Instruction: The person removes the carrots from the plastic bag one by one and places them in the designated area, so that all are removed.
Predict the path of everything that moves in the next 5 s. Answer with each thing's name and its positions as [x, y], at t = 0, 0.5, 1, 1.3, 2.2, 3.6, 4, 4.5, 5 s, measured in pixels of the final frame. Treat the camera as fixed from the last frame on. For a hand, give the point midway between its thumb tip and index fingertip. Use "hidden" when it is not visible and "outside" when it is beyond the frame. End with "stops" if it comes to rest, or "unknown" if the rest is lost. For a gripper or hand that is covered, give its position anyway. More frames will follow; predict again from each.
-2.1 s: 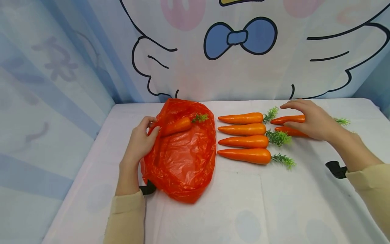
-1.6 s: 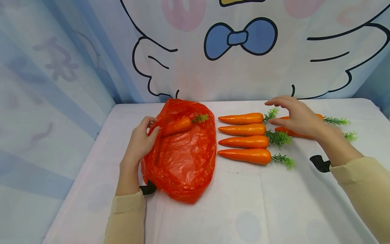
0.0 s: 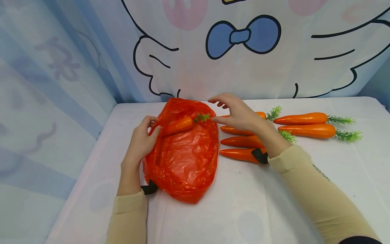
orange carrot with green leaves: [180, 125] [180, 125] [180, 125] [180, 125] [176, 126] [184, 126] [193, 126] [207, 125] [221, 126]
right hand: [212, 112] [198, 115] [184, 119] [179, 122] [179, 125] [186, 126] [197, 126] [211, 127] [223, 127]

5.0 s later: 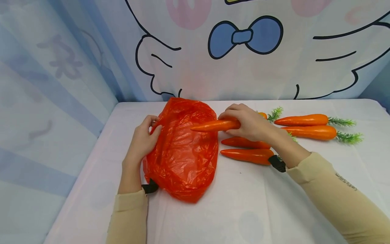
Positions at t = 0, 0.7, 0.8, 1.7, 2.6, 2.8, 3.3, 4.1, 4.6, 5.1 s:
orange carrot with green leaves: [222, 125] [244, 122] [249, 123] [295, 128] [329, 139] [331, 144] [326, 150] [326, 150] [319, 148] [318, 146]
right hand: [223, 127] [246, 125] [251, 124] [297, 129] [332, 141] [333, 145] [328, 151] [336, 152] [333, 150] [331, 149]

